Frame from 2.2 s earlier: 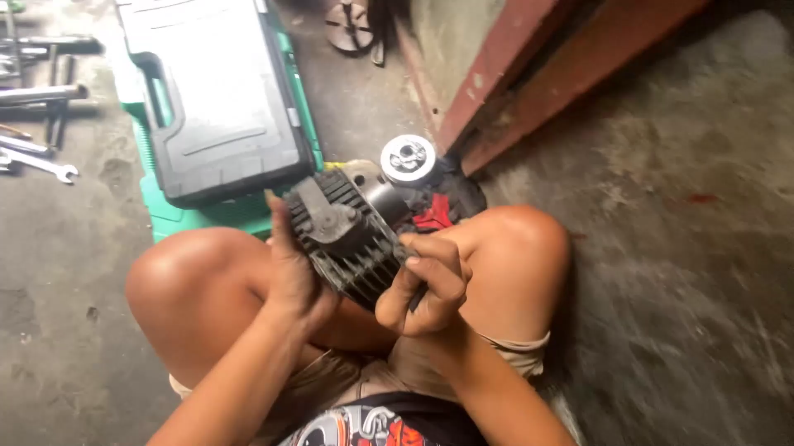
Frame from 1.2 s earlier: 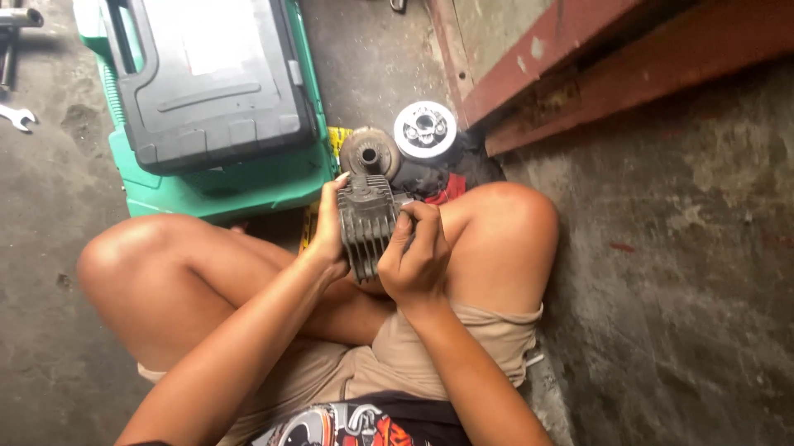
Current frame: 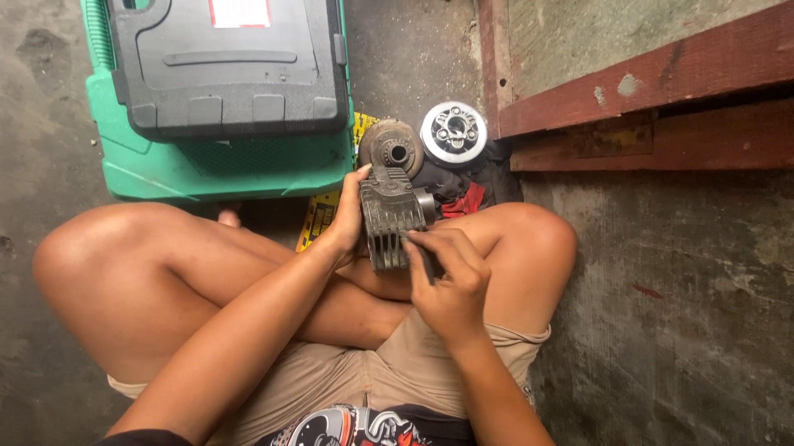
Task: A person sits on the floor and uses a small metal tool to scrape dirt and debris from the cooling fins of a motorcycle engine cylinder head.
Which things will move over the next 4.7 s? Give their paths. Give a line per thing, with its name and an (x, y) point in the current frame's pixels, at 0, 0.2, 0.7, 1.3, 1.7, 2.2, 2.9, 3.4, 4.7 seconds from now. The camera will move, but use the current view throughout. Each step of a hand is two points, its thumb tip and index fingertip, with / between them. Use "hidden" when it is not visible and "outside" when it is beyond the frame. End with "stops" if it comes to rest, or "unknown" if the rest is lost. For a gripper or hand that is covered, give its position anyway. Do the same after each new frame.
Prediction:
small black scraping tool: (429, 261) (420, 260) (427, 228) (411, 261) (391, 254) (389, 239) (393, 242) (387, 240) (434, 220)
right hand: (405, 241)/(406, 237) (399, 241)/(399, 236) (407, 212)/(406, 207) (394, 241)/(398, 246) (381, 232)/(380, 242) (386, 217)/(383, 226) (383, 234)/(384, 231) (381, 238)/(375, 233) (410, 200)/(415, 205)

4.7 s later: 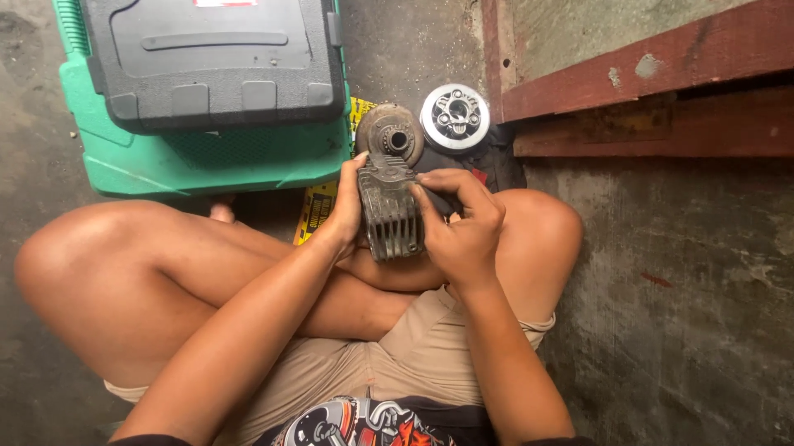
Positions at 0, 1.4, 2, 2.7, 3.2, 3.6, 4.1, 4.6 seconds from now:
small black scraping tool: (440, 202) (432, 176) (431, 167) (441, 187) (392, 180) (375, 179) (372, 171) hidden
left hand: (358, 143)/(385, 164) (366, 148)/(364, 134) (359, 146)/(348, 134) (358, 137)/(353, 123) (367, 128)/(397, 159) (364, 141)/(378, 143) (358, 153)/(366, 150) (362, 144)/(375, 160)
right hand: (416, 182)/(422, 187) (422, 163)/(421, 159) (421, 153)/(420, 150) (412, 177)/(406, 161) (395, 189)/(378, 175) (373, 178)/(375, 173) (366, 170)/(377, 165) (379, 183)/(386, 174)

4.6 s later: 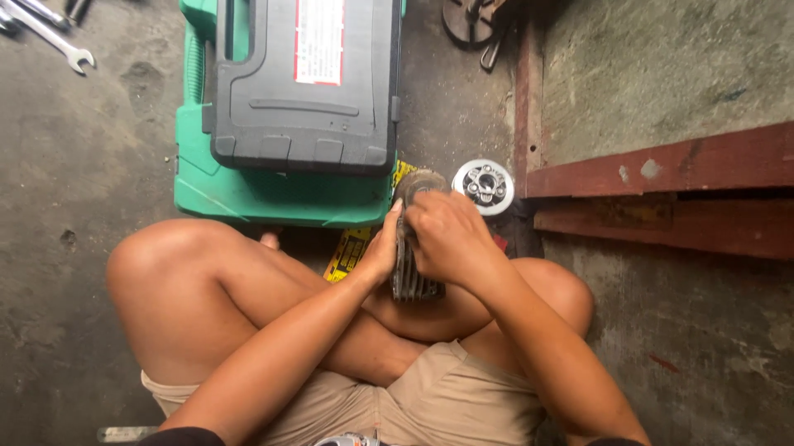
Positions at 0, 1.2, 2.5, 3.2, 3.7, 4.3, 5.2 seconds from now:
small black scraping tool: hidden (402, 230) (433, 237) (382, 237) (397, 240) (395, 241) (466, 275)
left hand: (401, 199)/(408, 213) (421, 194)/(426, 198) (388, 206)/(407, 207) (389, 205)/(404, 205) (395, 206)/(401, 201) (398, 202)/(412, 201) (399, 206)/(402, 199)
right hand: (411, 236)/(419, 229) (406, 240)/(409, 225) (413, 234)/(413, 225) (399, 239)/(391, 226) (407, 243)/(405, 242) (394, 232)/(399, 245) (448, 262)/(452, 258)

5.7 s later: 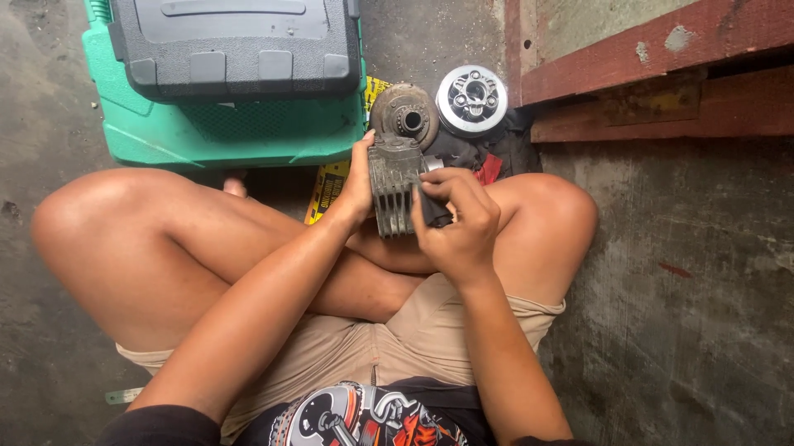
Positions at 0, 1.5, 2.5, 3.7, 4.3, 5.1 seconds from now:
small black scraping tool: (433, 208) (428, 160) (412, 203) (421, 198) (481, 160) (441, 205)
right hand: (417, 189)/(424, 196) (408, 138)/(409, 139) (412, 175)/(407, 186) (410, 178)/(410, 190) (458, 140)/(463, 145) (432, 183)/(430, 193)

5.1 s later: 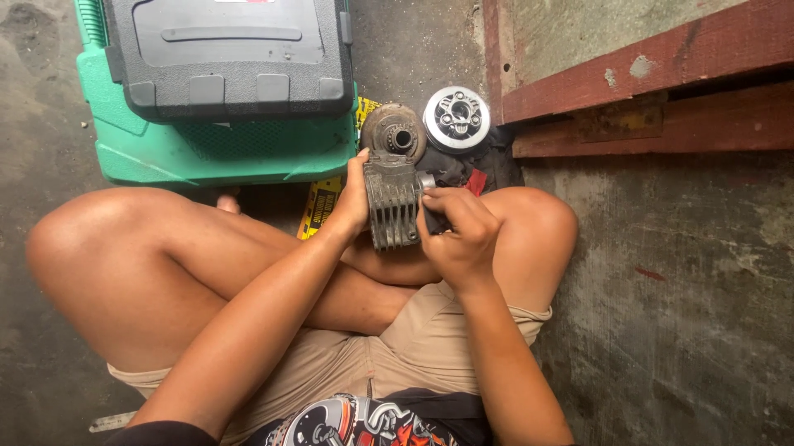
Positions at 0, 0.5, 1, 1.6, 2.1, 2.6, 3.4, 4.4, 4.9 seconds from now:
small black scraping tool: (435, 219) (431, 208) (437, 198) (438, 196) (431, 207) (415, 199) (413, 209) (455, 189) (430, 200)
right hand: (426, 199)/(425, 208) (418, 198)/(422, 203) (418, 192)/(424, 194) (419, 177)/(423, 187) (413, 190)/(419, 199) (411, 188)/(412, 193) (406, 199)/(406, 201) (434, 174)/(435, 174) (417, 191)/(413, 187)

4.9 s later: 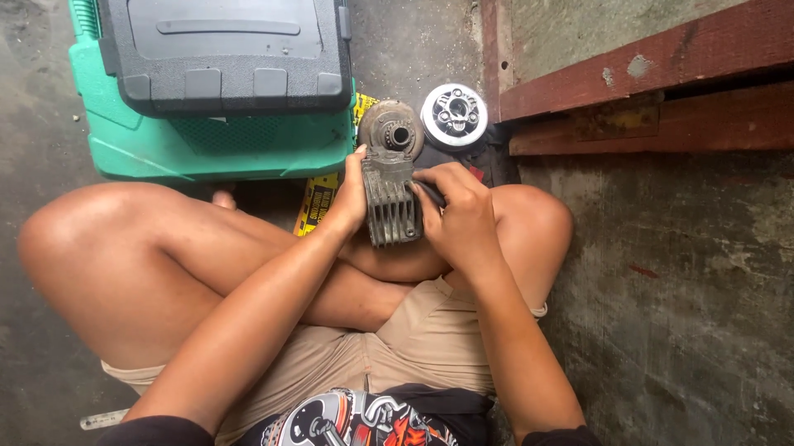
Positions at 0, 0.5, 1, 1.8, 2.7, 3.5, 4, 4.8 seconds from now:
small black scraping tool: (431, 193) (440, 197) (427, 218) (409, 193) (406, 201) (412, 195) (411, 211) (414, 210)
right hand: (417, 184)/(413, 180) (423, 189)/(421, 182) (417, 210)/(415, 204) (400, 176)/(398, 178) (397, 181)/(394, 181) (401, 179)/(397, 182) (400, 201)/(399, 200) (404, 195)/(402, 197)

